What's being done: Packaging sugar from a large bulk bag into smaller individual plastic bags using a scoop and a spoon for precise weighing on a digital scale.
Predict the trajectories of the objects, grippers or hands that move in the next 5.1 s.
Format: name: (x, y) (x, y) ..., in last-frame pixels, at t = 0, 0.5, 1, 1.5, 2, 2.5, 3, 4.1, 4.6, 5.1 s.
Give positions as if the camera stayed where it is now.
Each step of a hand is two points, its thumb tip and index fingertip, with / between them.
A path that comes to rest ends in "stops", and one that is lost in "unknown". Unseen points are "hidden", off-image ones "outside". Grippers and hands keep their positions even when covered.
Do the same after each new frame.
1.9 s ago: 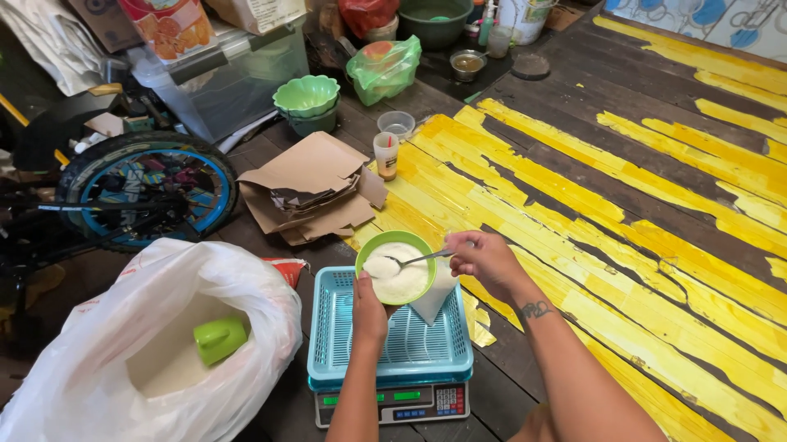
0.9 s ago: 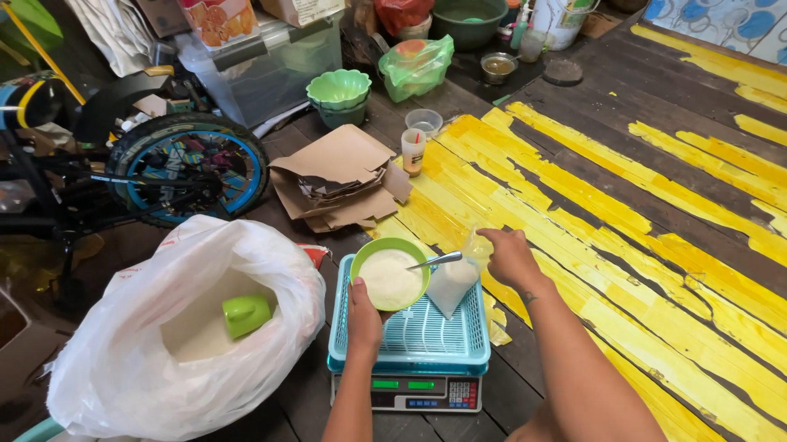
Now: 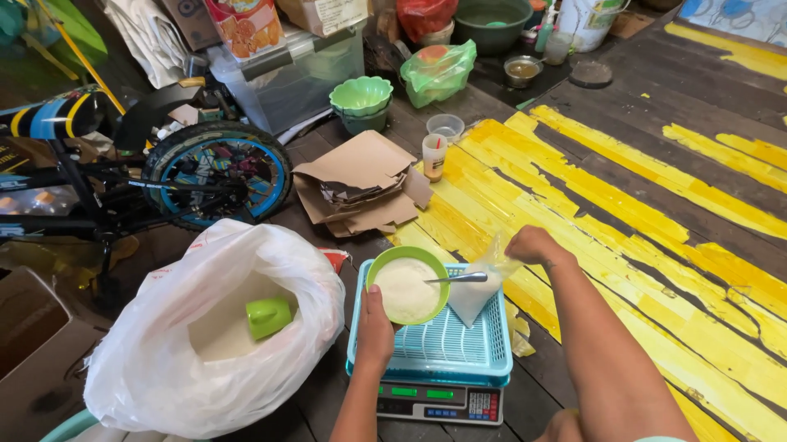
green bowl of sugar: (407, 286) (413, 285) (408, 283) (408, 283) (413, 282) (446, 260) (461, 256) (456, 259) (438, 262) (435, 264)
metal spoon: (451, 279) (457, 279) (452, 275) (452, 276) (459, 275) (489, 254) (503, 241) (534, 232) (553, 241) (533, 242)
left hand: (371, 286)/(375, 276) (378, 287)/(380, 278) (372, 286)/(379, 276) (371, 286)/(377, 276) (376, 279)/(377, 275) (414, 258)/(410, 258) (431, 254)/(426, 257) (427, 256)/(424, 261) (408, 259)/(406, 264) (404, 261)/(402, 264)
right hand: (508, 250)/(506, 252) (508, 251)/(499, 255) (512, 232)/(511, 232) (489, 261)/(483, 241) (506, 223)/(509, 206) (491, 246)/(493, 238) (522, 231)/(513, 225) (570, 222)/(569, 217) (585, 232)/(583, 228) (550, 231)/(544, 226)

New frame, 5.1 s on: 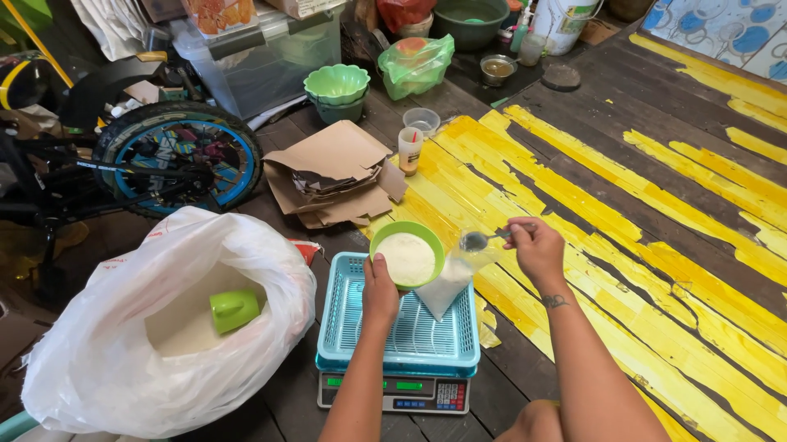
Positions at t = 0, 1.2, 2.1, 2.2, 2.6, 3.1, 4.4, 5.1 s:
green bowl of sugar: (407, 255) (399, 250) (426, 247) (432, 246) (435, 250) (418, 249) (361, 249) (389, 259)
metal spoon: (502, 236) (436, 238) (465, 231) (472, 232) (513, 229) (521, 238) (498, 242) (432, 242)
left hand: (376, 251)/(374, 255) (366, 243)/(366, 247) (395, 240)/(392, 244) (402, 239)/(399, 243) (406, 243)/(403, 249) (388, 244)/(385, 249) (326, 247)/(326, 248) (354, 255)/(356, 256)
right hand: (517, 225)/(512, 221) (453, 227)/(446, 222) (494, 220)/(490, 213) (502, 219)/(499, 213) (542, 220)/(542, 215) (549, 229)/(548, 225) (517, 228)/(512, 225) (463, 225)/(462, 220)

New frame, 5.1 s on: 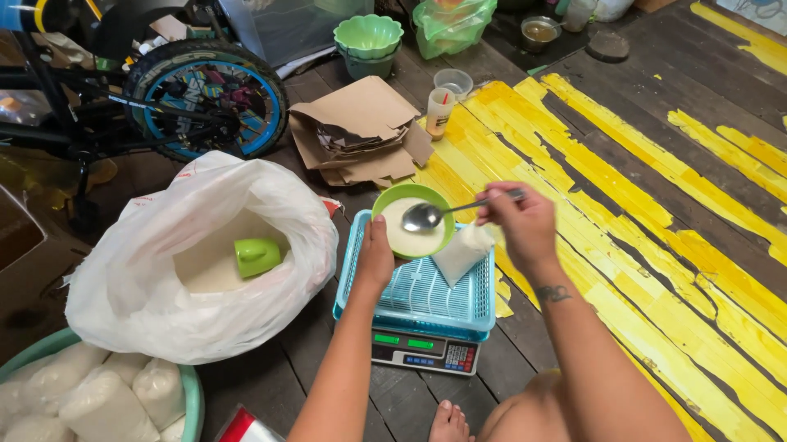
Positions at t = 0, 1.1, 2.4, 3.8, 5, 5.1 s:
green bowl of sugar: (413, 221) (376, 230) (376, 229) (380, 228) stops
metal spoon: (460, 207) (402, 225) (402, 224) (405, 225) stops
left hand: (379, 214)/(379, 216) (336, 225)/(342, 222) (336, 226)/(344, 221) (340, 226)/(348, 221) (343, 217)/(347, 215) (344, 218)/(348, 216)
right hand: (495, 192)/(493, 188) (494, 227)/(491, 218) (513, 230)/(510, 225) (493, 232)/(494, 232) (481, 172)/(462, 178) (454, 191)/(447, 186)

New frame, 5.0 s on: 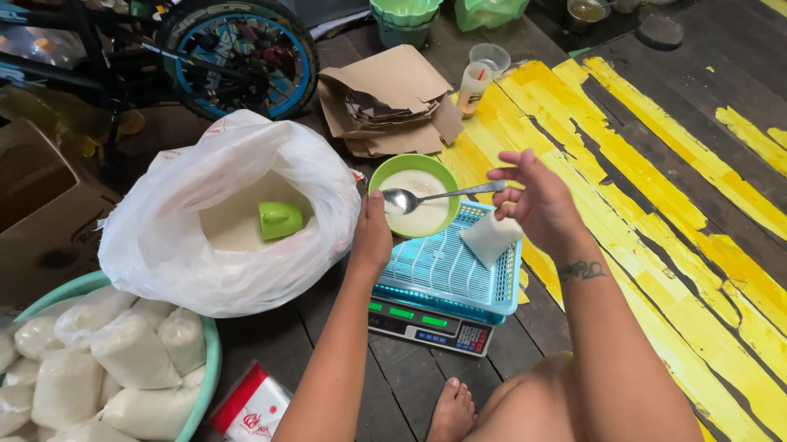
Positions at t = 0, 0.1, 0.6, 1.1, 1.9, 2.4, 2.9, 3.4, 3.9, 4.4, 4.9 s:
green bowl of sugar: (414, 196) (415, 197) (442, 203) (474, 198) (500, 192) (515, 194) (483, 194) (466, 190) (464, 189) (452, 184) (454, 185)
metal spoon: (440, 195) (442, 195) (484, 173) (539, 167) (564, 177) (577, 184) (606, 189) (604, 202) (575, 205) (548, 199) (559, 192)
left hand: (377, 187)/(379, 186) (378, 188)/(379, 187) (411, 193)/(405, 196) (443, 187)/(437, 190) (472, 178)/(463, 184) (485, 179)/(475, 185) (455, 182)/(446, 189) (436, 179)/(429, 186) (435, 178)/(427, 184) (422, 175)/(413, 181) (421, 176)/(413, 182)
right hand: (526, 152)/(502, 157) (495, 169)/(485, 164) (517, 170)/(513, 161) (575, 168)/(570, 166) (609, 171)/(608, 165) (622, 176)/(622, 170) (651, 186)/(652, 180) (646, 199)/(646, 194) (607, 194)/(604, 190) (577, 186)/(572, 183) (587, 181)/(581, 175)

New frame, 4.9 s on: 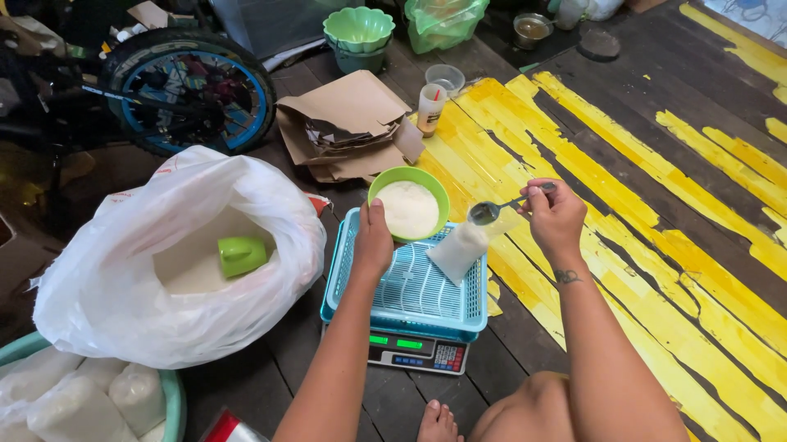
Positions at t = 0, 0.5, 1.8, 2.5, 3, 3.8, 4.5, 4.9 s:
green bowl of sugar: (408, 204) (408, 203) (443, 206) (459, 204) (459, 206) (424, 196) (406, 196) (416, 199)
metal spoon: (510, 203) (544, 185) (491, 192) (507, 193) (525, 192) (513, 211) (486, 176) (463, 193)
left hand: (374, 198)/(370, 203) (373, 198)/(369, 202) (410, 197)/(403, 204) (429, 192)/(423, 198) (429, 195)/(423, 202) (392, 188)/(388, 194) (371, 185)/(369, 191) (380, 191)/(376, 196)
right hand: (534, 190)/(528, 185) (574, 177)/(569, 171) (528, 184)/(525, 177) (545, 183)/(544, 177) (564, 185)/(564, 179) (535, 202)/(531, 197) (524, 171)/(523, 165) (492, 181)/(488, 175)

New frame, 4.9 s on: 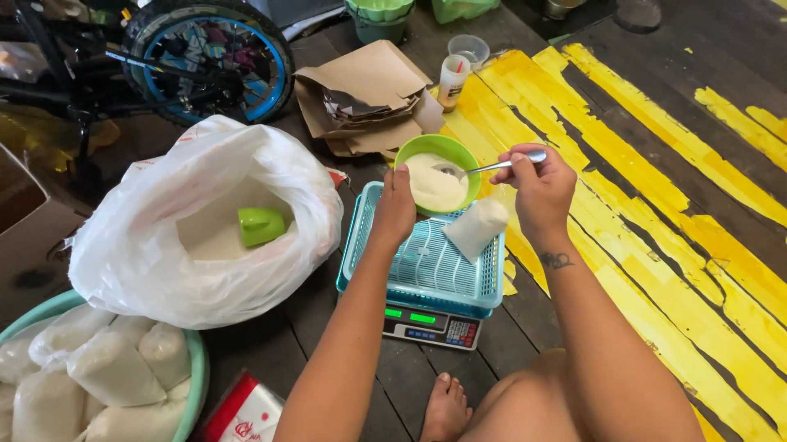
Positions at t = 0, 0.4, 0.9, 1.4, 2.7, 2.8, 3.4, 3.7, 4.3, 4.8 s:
green bowl of sugar: (437, 174) (456, 176) (480, 183) (454, 182) (422, 180) (423, 180) (447, 179) (461, 179) (474, 187) (456, 185)
metal spoon: (486, 168) (512, 164) (538, 171) (570, 182) (497, 158) (493, 159) (503, 165) (514, 165) (557, 173) (567, 187)
left hand: (400, 165)/(395, 170) (421, 166)/(415, 174) (450, 171)/(444, 178) (423, 173)/(418, 181) (385, 165)/(384, 172) (389, 169)/(389, 176) (413, 168)/(411, 175) (427, 168)/(424, 176) (443, 176)/(437, 184) (424, 174)/(419, 181)
right hand: (517, 156)/(514, 150) (553, 156)/(551, 148) (579, 162)/(579, 157) (609, 177)/(610, 170) (537, 152)/(533, 147) (529, 155)/(524, 151) (536, 159)/(532, 151) (554, 158)/(553, 151) (596, 168)/(600, 162) (602, 181)/(602, 175)

